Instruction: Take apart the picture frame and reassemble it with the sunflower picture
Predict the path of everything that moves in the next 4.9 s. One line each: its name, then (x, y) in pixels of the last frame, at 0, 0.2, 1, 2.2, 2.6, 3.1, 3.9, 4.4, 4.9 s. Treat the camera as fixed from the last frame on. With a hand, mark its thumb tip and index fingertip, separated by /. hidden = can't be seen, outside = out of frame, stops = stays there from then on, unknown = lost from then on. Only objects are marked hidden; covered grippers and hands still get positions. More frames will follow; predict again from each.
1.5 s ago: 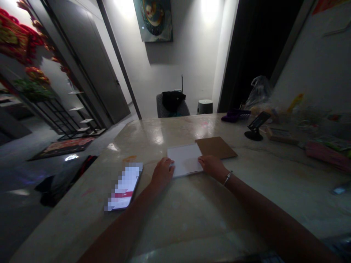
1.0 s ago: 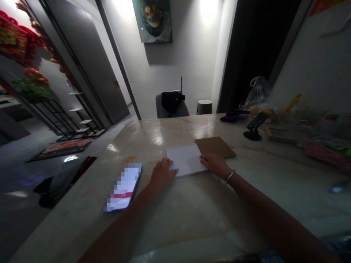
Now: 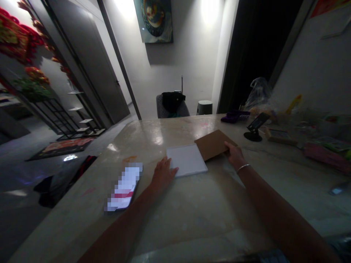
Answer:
brown backing board with stand: (215, 145) (210, 146) (187, 154) (189, 157) (187, 159) (187, 159) (186, 160) stops
left hand: (175, 169)/(172, 160) (175, 169)/(175, 161) (169, 166)/(171, 160) (170, 164)/(170, 159) (171, 164)/(171, 158) (172, 165)/(172, 159) (178, 172)/(173, 160) (173, 166)/(173, 163) (169, 167)/(171, 164)

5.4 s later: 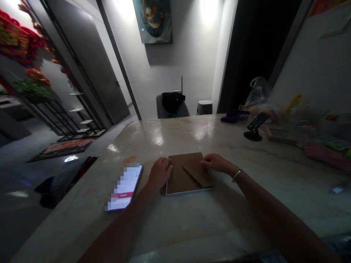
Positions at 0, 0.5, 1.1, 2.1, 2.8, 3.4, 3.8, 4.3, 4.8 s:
white picture frame: (188, 173) (187, 174) (188, 174) (187, 167) (187, 164) stops
brown backing board with stand: (188, 172) (187, 173) (188, 173) (187, 167) (187, 163) stops
left hand: (171, 165)/(171, 161) (175, 164)/(174, 156) (177, 167)/(174, 158) (173, 166)/(171, 169) (174, 164)/(172, 160) (166, 156)/(170, 161) (167, 157)/(170, 167) (168, 158)/(170, 167) (170, 160)/(165, 144)
right hand: (201, 164)/(204, 168) (199, 161)/(197, 155) (199, 164)/(197, 156) (202, 160)/(201, 155) (202, 157)/(201, 152) (202, 151)/(203, 156) (202, 153)/(203, 159) (202, 154)/(203, 161) (204, 154)/(203, 137)

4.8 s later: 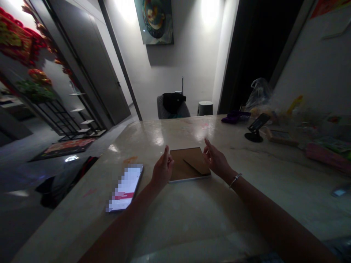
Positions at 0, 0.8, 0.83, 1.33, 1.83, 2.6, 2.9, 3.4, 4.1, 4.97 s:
white picture frame: (188, 165) (188, 165) (188, 165) (186, 161) (193, 151) (190, 165) (189, 166) (189, 166) (189, 166) (193, 158)
left hand: (171, 161)/(166, 145) (169, 164)/(168, 149) (170, 164)/(168, 149) (168, 159)/(166, 152) (171, 159)/(169, 153) (172, 169)/(177, 160) (173, 166)/(176, 160) (166, 153)/(171, 168) (166, 155)/(172, 167) (178, 162)/(180, 160)
right hand: (205, 155)/(205, 138) (201, 158)/(199, 149) (200, 158)/(198, 151) (195, 163)/(192, 154) (193, 161)/(190, 158) unknown

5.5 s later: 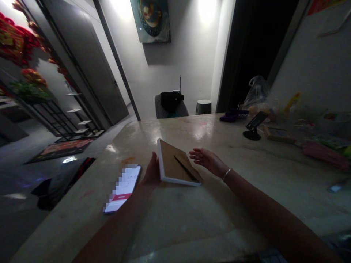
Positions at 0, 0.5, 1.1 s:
white picture frame: (178, 164) (184, 168) (187, 175)
brown backing board with stand: (179, 163) (184, 167) (187, 174)
left hand: (157, 151)/(174, 153) (171, 158)/(170, 154) (166, 156)/(168, 156)
right hand: (200, 149)/(194, 151) (191, 165)/(189, 159) (190, 175)/(183, 163)

